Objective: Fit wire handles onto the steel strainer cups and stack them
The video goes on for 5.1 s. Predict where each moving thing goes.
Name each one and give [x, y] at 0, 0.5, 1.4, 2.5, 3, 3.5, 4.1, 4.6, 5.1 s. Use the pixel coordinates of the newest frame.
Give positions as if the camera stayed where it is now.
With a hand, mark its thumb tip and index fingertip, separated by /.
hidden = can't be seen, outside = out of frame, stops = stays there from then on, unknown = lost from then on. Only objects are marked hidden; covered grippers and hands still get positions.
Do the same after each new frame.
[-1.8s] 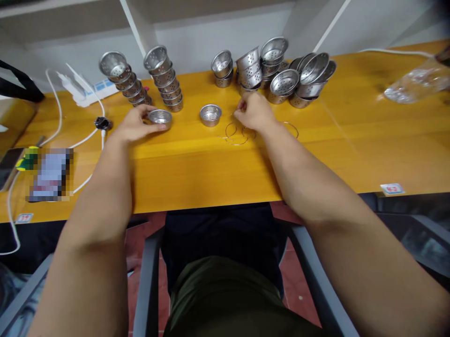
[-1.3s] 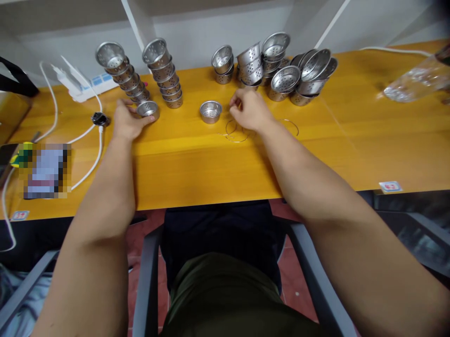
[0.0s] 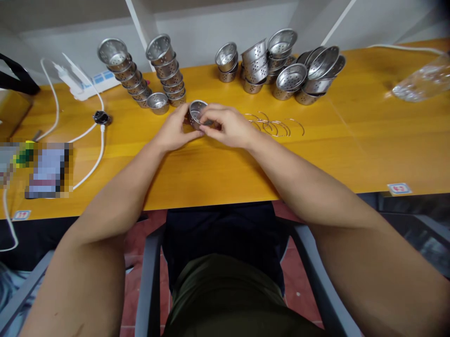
steel strainer cup: [199, 114] [201, 124] [151, 90] [155, 98] hidden hidden [155, 97] stops
wide steel strainer cup: [255, 51] [255, 51] [255, 51] [255, 51] [255, 51] [255, 51] [254, 52] [257, 51] [263, 57]
steel strainer cup: [257, 73] [257, 73] [257, 73] [257, 73] [257, 73] [257, 73] [257, 73] [257, 75] [255, 82]
steel strainer cup: [253, 86] [253, 86] [253, 86] [253, 86] [253, 86] [253, 86] [251, 86] [250, 88] [248, 97]
left hand: [208, 136]/[201, 109] [208, 145]/[208, 112] [158, 103]/[160, 87] [160, 99]/[144, 90] unknown
right hand: [194, 132]/[200, 129] [200, 132]/[212, 130] [212, 109]/[226, 109] [213, 117]/[223, 116] [219, 119]/[227, 116] [247, 100]/[248, 94] [255, 98]/[260, 85] [254, 100]/[255, 89] [243, 106]/[241, 107]

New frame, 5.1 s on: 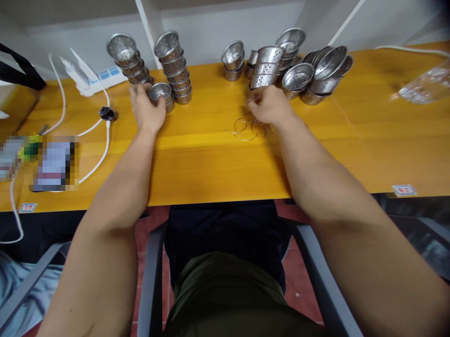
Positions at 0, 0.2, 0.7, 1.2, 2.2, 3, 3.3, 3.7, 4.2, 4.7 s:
wide steel strainer cup: [271, 55] [277, 56] [279, 58] [288, 63] [276, 99] stops
steel strainer cup: [266, 69] [267, 68] [269, 68] [268, 73] [210, 96] [205, 113] [205, 117] [203, 113] [209, 116] [210, 115]
steel strainer cup: [262, 81] [260, 78] [262, 80] [258, 82] [204, 111] [199, 124] [200, 127] [200, 125] [205, 134] [208, 134]
left hand: [167, 95]/[149, 90] [165, 89]/[151, 88] [165, 89]/[150, 88] [162, 90]/[148, 88] [212, 133]/[203, 85] [214, 135]/[210, 107] [218, 140]/[210, 114] [215, 134]/[209, 107] [214, 137]/[212, 106] [215, 132]/[212, 103]
right hand: [248, 104]/[246, 106] [257, 88]/[252, 83] [259, 90]/[276, 62] [257, 95]/[272, 71] [206, 126]/[210, 115] [198, 130]/[213, 123] [202, 129]/[217, 123] [198, 113]/[210, 121] [206, 102]/[208, 105] [210, 96]/[210, 104]

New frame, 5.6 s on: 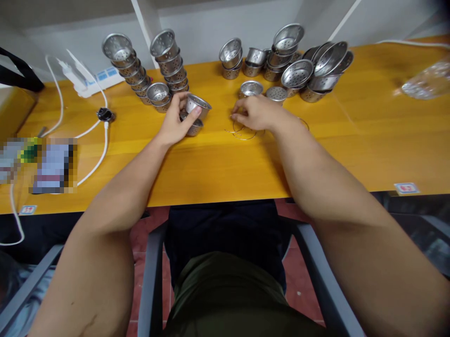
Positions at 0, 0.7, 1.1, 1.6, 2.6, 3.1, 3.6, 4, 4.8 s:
steel strainer cup: [197, 107] [215, 105] [198, 95] [198, 95] [198, 95] [198, 95] [198, 95] [207, 116] [206, 119]
steel strainer cup: [195, 127] [196, 123] [193, 111] [205, 117] [203, 109] [197, 105] [220, 84] [209, 96] [205, 109]
left hand: [197, 114]/[192, 97] [196, 109]/[192, 98] [202, 124]/[193, 99] [216, 146]/[211, 103] [209, 127]/[205, 99] [198, 119]/[188, 100] [202, 124]/[195, 96] [210, 129]/[201, 115] [208, 129]/[203, 101]
right hand: [228, 119]/[235, 117] [210, 112]/[217, 112] [205, 114]/[206, 105] [200, 122]/[204, 124] [217, 85]/[219, 88] [213, 110]/[218, 101] [216, 94]/[224, 98] [207, 112]/[215, 111] [207, 124]/[210, 122]

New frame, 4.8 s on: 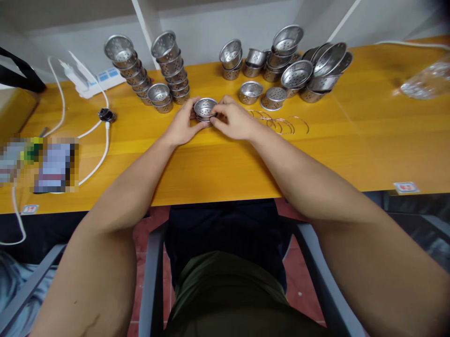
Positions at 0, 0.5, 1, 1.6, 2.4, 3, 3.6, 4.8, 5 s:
steel strainer cup: [206, 119] [198, 102] stops
steel strainer cup: [205, 109] [196, 91] stops
steel strainer cup: [250, 92] [250, 92] [245, 94] [204, 110] [208, 112] [207, 113] [197, 104] [213, 86] [215, 81]
left hand: [208, 129]/[203, 101] [202, 119]/[197, 117] [196, 118]/[198, 114] [210, 131]/[206, 95] [217, 133]/[210, 95] [218, 134]/[210, 100] [207, 121]/[194, 89] [203, 120]/[195, 94] [201, 120]/[196, 99]
right hand: [207, 124]/[210, 122] [209, 121]/[211, 117] [232, 97]/[235, 102] [196, 131]/[209, 123] [204, 98]/[209, 102] [204, 98]/[210, 104] [217, 86]/[227, 93] [210, 98]/[218, 99] [211, 97]/[219, 96]

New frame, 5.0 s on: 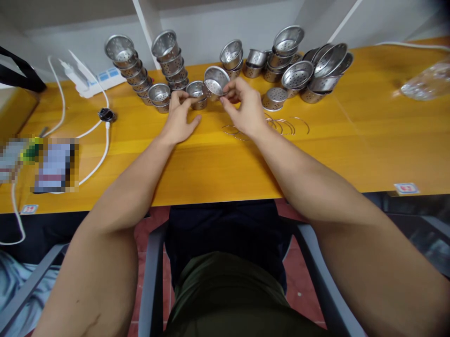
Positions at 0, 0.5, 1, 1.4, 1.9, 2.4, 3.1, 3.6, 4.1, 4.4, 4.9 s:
wide steel strainer cup: [274, 98] [274, 98] [274, 98] [274, 98] [274, 98] [274, 98] [270, 98] [252, 82] [209, 104] [211, 113] [207, 113]
steel strainer cup: [199, 103] [200, 108] [209, 119] [208, 118] [206, 116] [203, 103] stops
steel strainer cup: [197, 92] [198, 98] [206, 110] [207, 110] [205, 107] [202, 94] stops
steel strainer cup: [217, 81] [212, 82] [209, 96] [206, 97] [204, 96] [201, 82] stops
left hand: [202, 120]/[197, 99] [203, 121]/[198, 110] [208, 122]/[198, 93] [209, 117]/[199, 85] [204, 115]/[194, 87] [198, 121]/[200, 110] [200, 119]/[197, 104] [204, 111]/[199, 96] [212, 128]/[205, 92] [213, 134]/[211, 99] [214, 138]/[210, 101]
right hand: [212, 97]/[220, 96] [208, 102]/[213, 95] [207, 107]/[211, 103] [200, 115]/[204, 108] [200, 116]/[203, 99] [199, 127]/[201, 118] [254, 105]/[269, 88] [231, 95]/[242, 65] [203, 128]/[210, 108] [206, 113]/[213, 102] [204, 119]/[197, 105]

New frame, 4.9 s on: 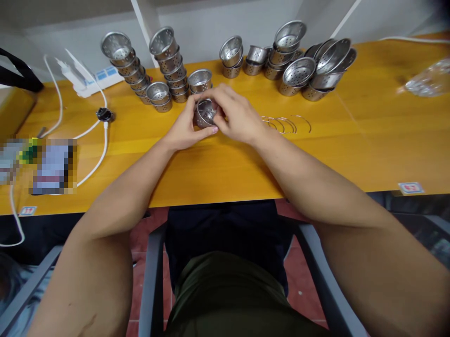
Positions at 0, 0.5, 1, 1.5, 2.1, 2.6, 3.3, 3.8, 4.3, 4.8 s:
wide steel strainer cup: [206, 112] [210, 117] [170, 83] [151, 86] [154, 88] stops
wide steel strainer cup: [300, 72] [300, 72] [300, 72] [300, 72] [300, 72] [289, 73] [261, 77] [251, 78] [239, 79] [208, 108]
steel strainer cup: [288, 88] [288, 88] [288, 88] [288, 88] [288, 88] [282, 83] [253, 95] [255, 95] [257, 95] [260, 94]
left hand: [213, 138]/[209, 100] [210, 137]/[212, 110] [174, 99]/[164, 74] [156, 97]/[156, 81] [161, 93]/[147, 85] [161, 91]/[146, 79] [172, 87]/[162, 77] [182, 91]/[168, 80] [206, 117]/[198, 83] [221, 118]/[209, 93]
right hand: [202, 119]/[196, 104] [203, 101]/[209, 106] [223, 92]/[238, 96] [230, 109]/[239, 109] [230, 113]/[237, 113] [278, 79]/[276, 66] [258, 93]/[258, 92] unknown

